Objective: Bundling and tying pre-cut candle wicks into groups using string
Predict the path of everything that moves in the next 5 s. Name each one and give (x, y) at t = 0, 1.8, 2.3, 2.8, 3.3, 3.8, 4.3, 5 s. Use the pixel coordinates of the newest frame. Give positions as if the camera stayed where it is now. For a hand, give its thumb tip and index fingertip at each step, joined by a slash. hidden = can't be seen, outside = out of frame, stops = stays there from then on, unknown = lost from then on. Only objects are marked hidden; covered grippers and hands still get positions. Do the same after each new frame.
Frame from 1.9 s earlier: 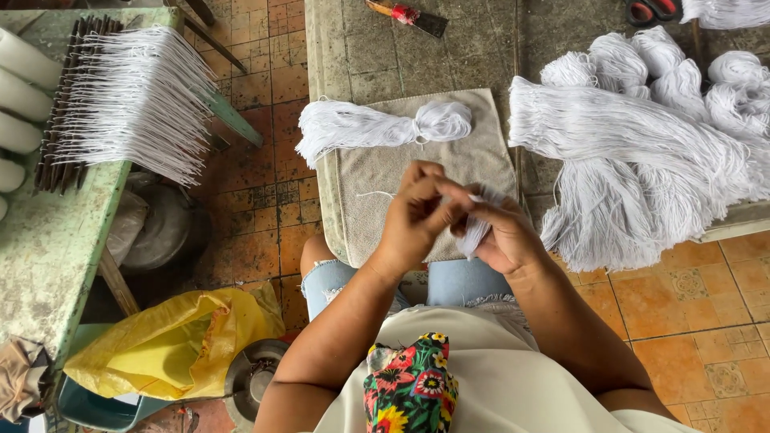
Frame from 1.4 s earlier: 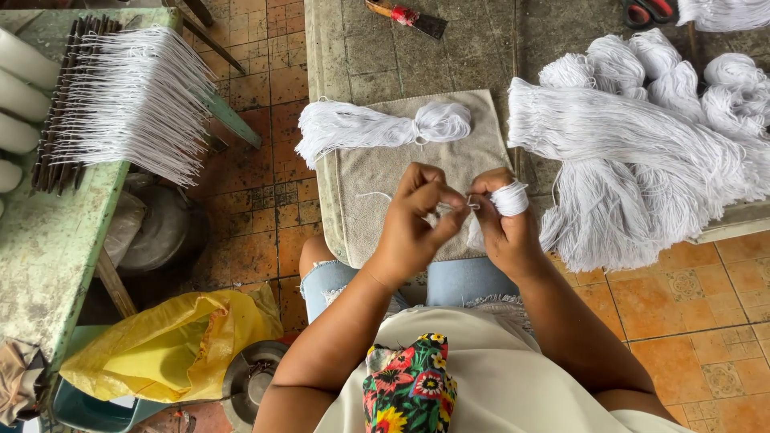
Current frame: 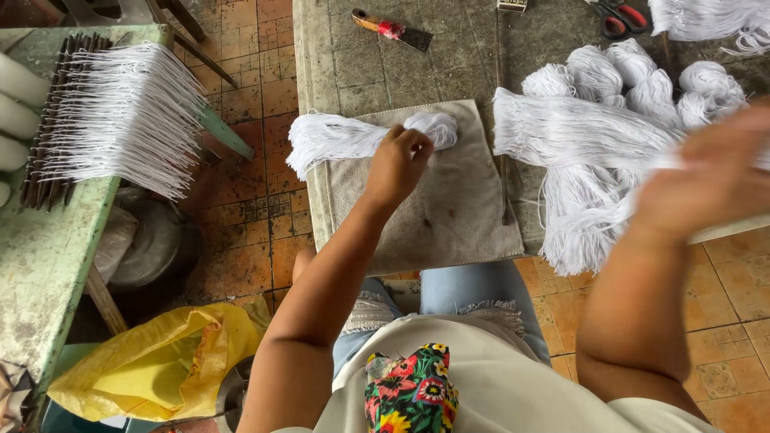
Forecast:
long looped bunch of white wicks: (656, 162) (561, 154) (554, 163) (548, 206) (563, 215) (569, 216) (638, 201) (483, 190)
thin white wick strand: hidden (464, 135) (490, 169) (458, 183) (453, 198) (451, 203) (463, 182) (412, 196)
left hand: (431, 151)/(429, 148) (425, 135)/(430, 134) (470, 140)/(485, 123) (391, 181)/(391, 187) (363, 189)/(360, 184) (362, 210)/(356, 211) (343, 197)/(344, 193) (436, 193)/(437, 178)
right hand: (634, 141)/(633, 113) (576, 127)/(566, 115) (526, 171)/(525, 165) (542, 161)/(545, 163) (580, 178)/(580, 181) (579, 176)/(575, 183) (646, 174)/(660, 147) (441, 186)/(450, 139)

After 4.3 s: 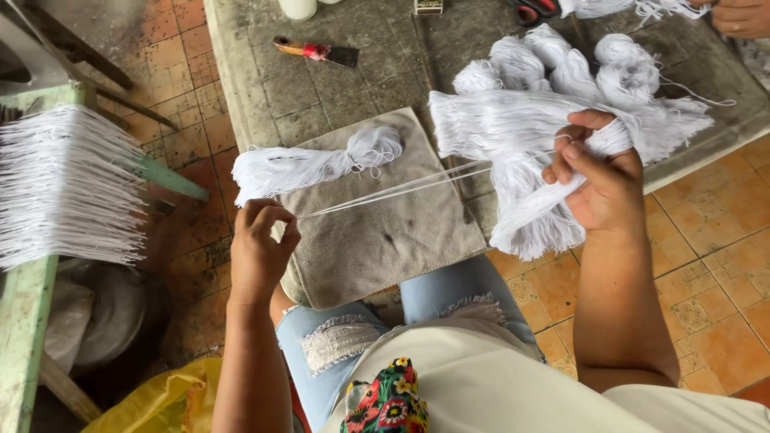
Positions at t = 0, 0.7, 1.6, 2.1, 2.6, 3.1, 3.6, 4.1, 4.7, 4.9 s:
long looped bunch of white wicks: (565, 174) (420, 194) (431, 190) (416, 195) (420, 193) (417, 205) (421, 200) (609, 119) (456, 152) (568, 87)
thin white wick strand: (403, 189) (355, 214) (363, 208) (356, 208) (357, 211) (361, 211) (336, 237) hidden hidden hidden
thin white wick strand: hidden hidden hidden hidden hidden hidden hidden hidden (395, 128) (441, 104)
left hand: (291, 227)/(291, 223) (378, 206)/(377, 190) (377, 207)/(375, 204) (365, 202)/(364, 201) (374, 212)/(373, 213) (383, 209)/(380, 205) (408, 227)/(410, 225) (384, 186)/(388, 187) (351, 154)/(352, 138) (349, 156)/(352, 138)
right hand: (566, 148)/(573, 120) (380, 198)/(375, 152) (397, 190)/(393, 175) (384, 209)/(382, 209) (379, 205)/(382, 203) (413, 183)/(410, 194) (392, 217)/(406, 134) (692, 73)/(674, 34) (435, 100)/(439, 96) (591, 24)/(613, 17)

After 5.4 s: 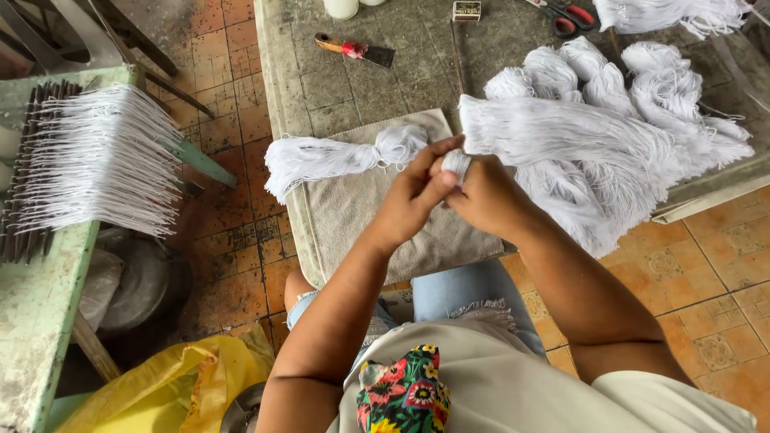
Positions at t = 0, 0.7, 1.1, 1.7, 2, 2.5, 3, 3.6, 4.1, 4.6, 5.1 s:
long looped bunch of white wicks: (457, 166) (537, 219) (533, 219) (537, 220) (570, 214) (448, 212) (449, 207) (449, 211) (452, 207) (438, 218) (598, 160)
thin white wick strand: (451, 151) (422, 204) (420, 206) (425, 207) (442, 191) (358, 218) (378, 215) (376, 214) (380, 211) (366, 216) hidden
left hand: (454, 173)/(457, 145) (318, 205)/(316, 208) (329, 204)/(324, 201) (335, 224)/(328, 225) (322, 224)/(319, 220) (424, 211)/(420, 184) (415, 217)/(414, 210) (400, 208)/(398, 204) (410, 213)/(406, 211) (413, 209)/(412, 206) (377, 156)/(378, 155)
right hand: (436, 183)/(438, 190) (539, 172)/(537, 178) (540, 171)/(538, 176) (544, 171)/(544, 175) (603, 159)/(600, 157) (414, 209)/(413, 213) (423, 207)/(420, 209) (412, 212)/(415, 216) (416, 210)/(419, 207) (418, 229)/(425, 232) (697, 131)/(667, 133)

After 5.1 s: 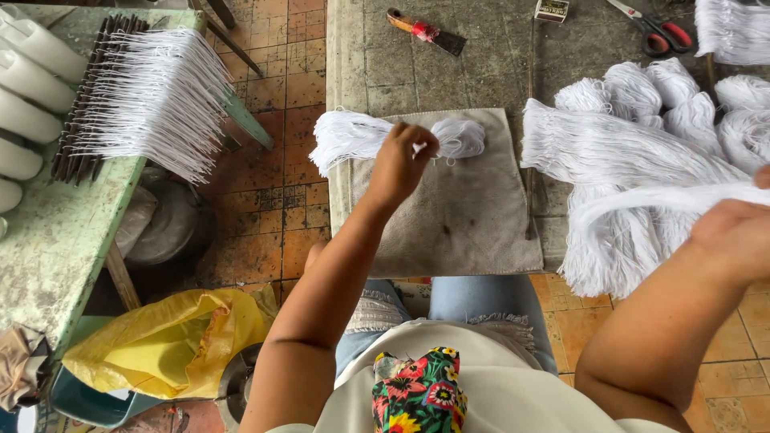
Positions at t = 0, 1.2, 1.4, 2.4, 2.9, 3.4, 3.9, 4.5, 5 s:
long looped bunch of white wicks: (674, 196) (563, 183) (576, 193) (587, 221) (649, 235) (503, 209) (480, 233) (507, 203) (515, 208)
thin white wick strand: hidden hidden (510, 184) (475, 227) (516, 196) (411, 202) (415, 203) (436, 202) (437, 202)
left hand: (434, 147)/(435, 146) (514, 173)/(521, 141) (477, 190)/(486, 184) (388, 222)/(387, 219) (369, 207)/(366, 201) (479, 206)/(482, 188) (472, 226)/(474, 220) (456, 198)/(456, 195) (464, 205)/(460, 202)
right hand: outside/(764, 182) (545, 196)/(538, 187) (552, 176)/(550, 176) (597, 202)/(600, 211) (693, 189)/(704, 183) (466, 202)/(465, 205) (464, 210)/(461, 218) (472, 197)/(471, 202) (473, 199)/(476, 203)

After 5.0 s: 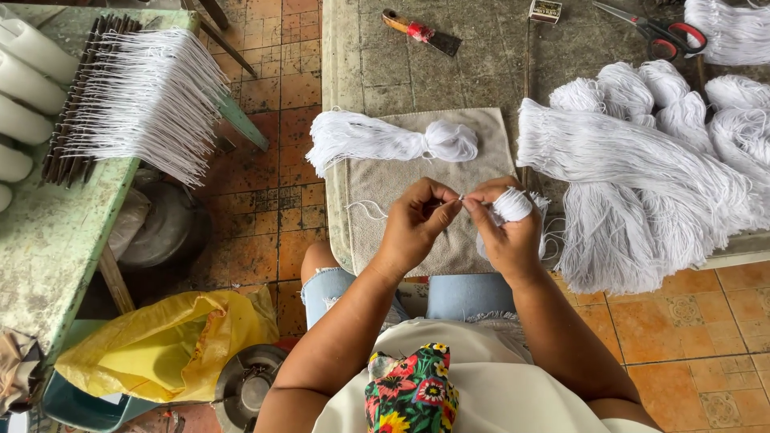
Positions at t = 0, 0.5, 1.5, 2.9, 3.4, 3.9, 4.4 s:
long looped bunch of white wicks: (511, 207) (474, 230) (497, 173) hidden (548, 187) (533, 215) (592, 236)
thin white wick strand: (433, 202) (409, 212) hidden hidden hidden hidden hidden
thin white wick strand: hidden hidden hidden hidden (507, 191) (487, 196) (469, 202)
left hand: (460, 205)/(456, 201) (466, 204)/(466, 201) (446, 148)/(448, 143) (448, 145)/(449, 135) (510, 199)/(511, 189) (451, 193)/(454, 189) (369, 186)/(369, 188)
right hand: (469, 198)/(472, 202) (455, 254)/(448, 208) (471, 148)/(471, 145) unknown

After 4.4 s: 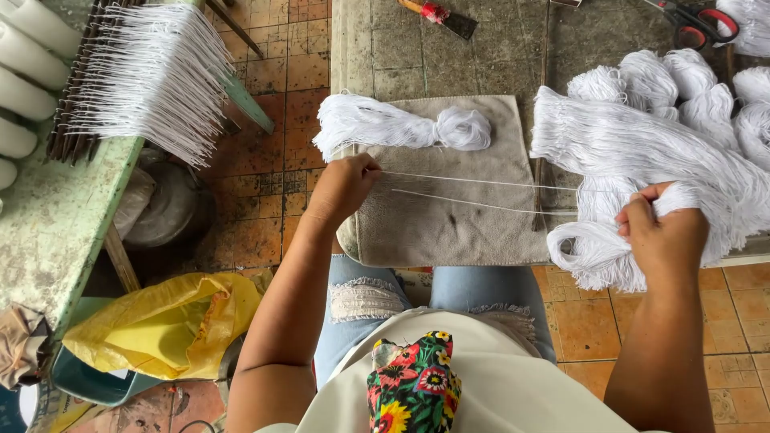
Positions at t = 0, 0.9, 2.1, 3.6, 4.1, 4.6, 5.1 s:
long looped bunch of white wicks: (608, 231) (609, 236) (529, 208) (521, 199) (512, 205) (493, 236) (736, 191)
thin white wick strand: (481, 192) (491, 198) (444, 191) (444, 193) (453, 190) (421, 195) hidden
left hand: (380, 172)/(378, 175) (400, 191)/(393, 189) (491, 192)/(498, 183) (463, 198)/(460, 199) (467, 195)/(464, 192) (485, 208)/(484, 208) (455, 148)/(454, 148)
right hand: (639, 204)/(637, 204) (639, 199)/(635, 203) (483, 198)/(490, 170) (474, 197)/(475, 198) (510, 183)/(499, 195) (481, 270)/(466, 250) (763, 180)/outside

